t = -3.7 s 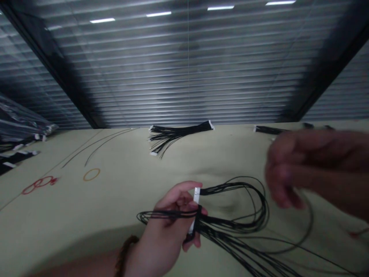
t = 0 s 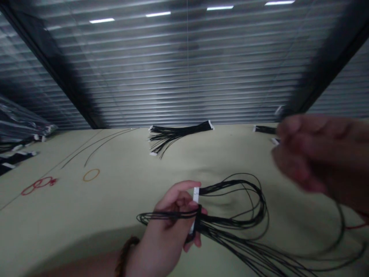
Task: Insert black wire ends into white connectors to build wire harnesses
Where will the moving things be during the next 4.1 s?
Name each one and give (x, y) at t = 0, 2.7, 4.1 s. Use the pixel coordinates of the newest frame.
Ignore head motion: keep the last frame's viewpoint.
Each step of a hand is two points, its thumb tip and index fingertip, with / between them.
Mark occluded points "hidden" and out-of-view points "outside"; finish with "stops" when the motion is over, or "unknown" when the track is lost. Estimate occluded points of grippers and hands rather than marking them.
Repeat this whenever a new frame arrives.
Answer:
right hand: (258, 165)/(255, 184) (224, 222)/(218, 240) (249, 178)/(256, 192)

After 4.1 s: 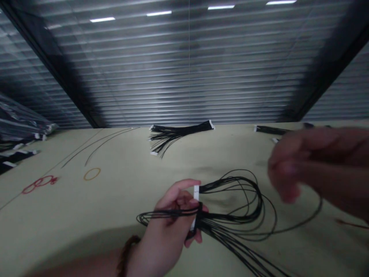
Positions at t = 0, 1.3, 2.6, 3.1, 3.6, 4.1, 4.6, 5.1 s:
black wire harness with white connectors: (201, 214) (202, 219) (202, 218) (203, 219) (200, 214) (196, 207) (200, 212) (199, 212)
left hand: (203, 203)/(197, 188) (204, 204)/(201, 195) (204, 206)/(201, 194) (207, 209)/(203, 197) (203, 201)/(199, 189) (195, 196)/(192, 183) (199, 197)/(199, 189) (199, 200)/(196, 184)
right hand: (251, 178)/(259, 192) (228, 210)/(227, 217) (229, 209)/(224, 214) (229, 209)/(223, 214) (235, 200)/(231, 198) (221, 222)/(217, 232) (217, 225)/(216, 238) unknown

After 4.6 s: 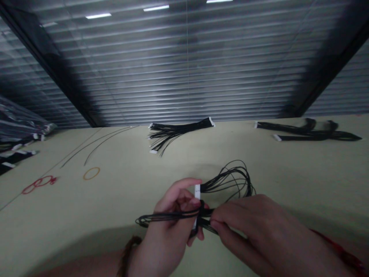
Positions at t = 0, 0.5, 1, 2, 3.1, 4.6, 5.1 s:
black wire harness with white connectors: (201, 212) (201, 212) (201, 214) (202, 219) (196, 206) (201, 211) (200, 212)
left hand: (200, 197)/(200, 188) (201, 199)/(197, 183) (202, 202)/(198, 187) (199, 203)/(201, 193) (195, 192)/(191, 180) (200, 200)/(197, 184) (202, 201)/(196, 185)

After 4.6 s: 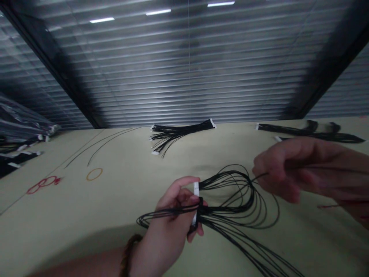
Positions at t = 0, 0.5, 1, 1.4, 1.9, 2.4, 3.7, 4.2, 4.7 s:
left hand: (200, 199)/(197, 184) (202, 200)/(196, 185) (204, 202)/(200, 188) (203, 201)/(200, 189) (202, 199)/(201, 190) (203, 200)/(204, 191) (198, 196)/(194, 182) (196, 194)/(192, 181) (198, 197)/(194, 184)
right hand: (289, 172)/(282, 186) (270, 160)/(261, 178) (232, 202)/(230, 208) (229, 207)/(228, 215) (231, 217)/(222, 223) (227, 220)/(224, 232) unknown

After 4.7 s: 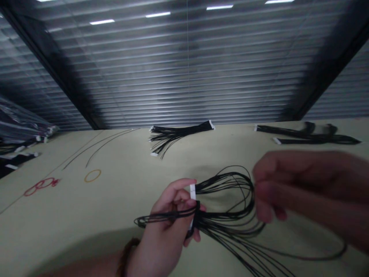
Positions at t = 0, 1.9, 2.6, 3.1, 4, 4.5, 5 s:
black wire harness with white connectors: (197, 213) (198, 212) (200, 211) (198, 214) (203, 222) (205, 227) (200, 214)
left hand: (196, 198)/(193, 186) (198, 199)/(194, 186) (200, 199)/(197, 186) (201, 203)/(196, 187) (201, 208)/(203, 193) (205, 214)/(206, 199) (198, 198)/(196, 187)
right hand: (249, 192)/(260, 214) (217, 218)/(217, 236) (297, 149)/(279, 179) (253, 187)/(256, 195) (223, 212)/(220, 223) (217, 213)/(218, 231) (231, 232)/(227, 245)

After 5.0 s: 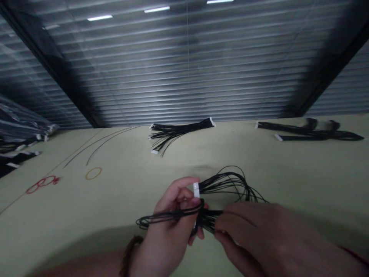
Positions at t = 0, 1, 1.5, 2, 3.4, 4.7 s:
left hand: (199, 195)/(197, 185) (203, 200)/(197, 186) (203, 202)/(201, 188) (202, 206)/(203, 192) (194, 193)/(189, 178) (197, 194)/(190, 179)

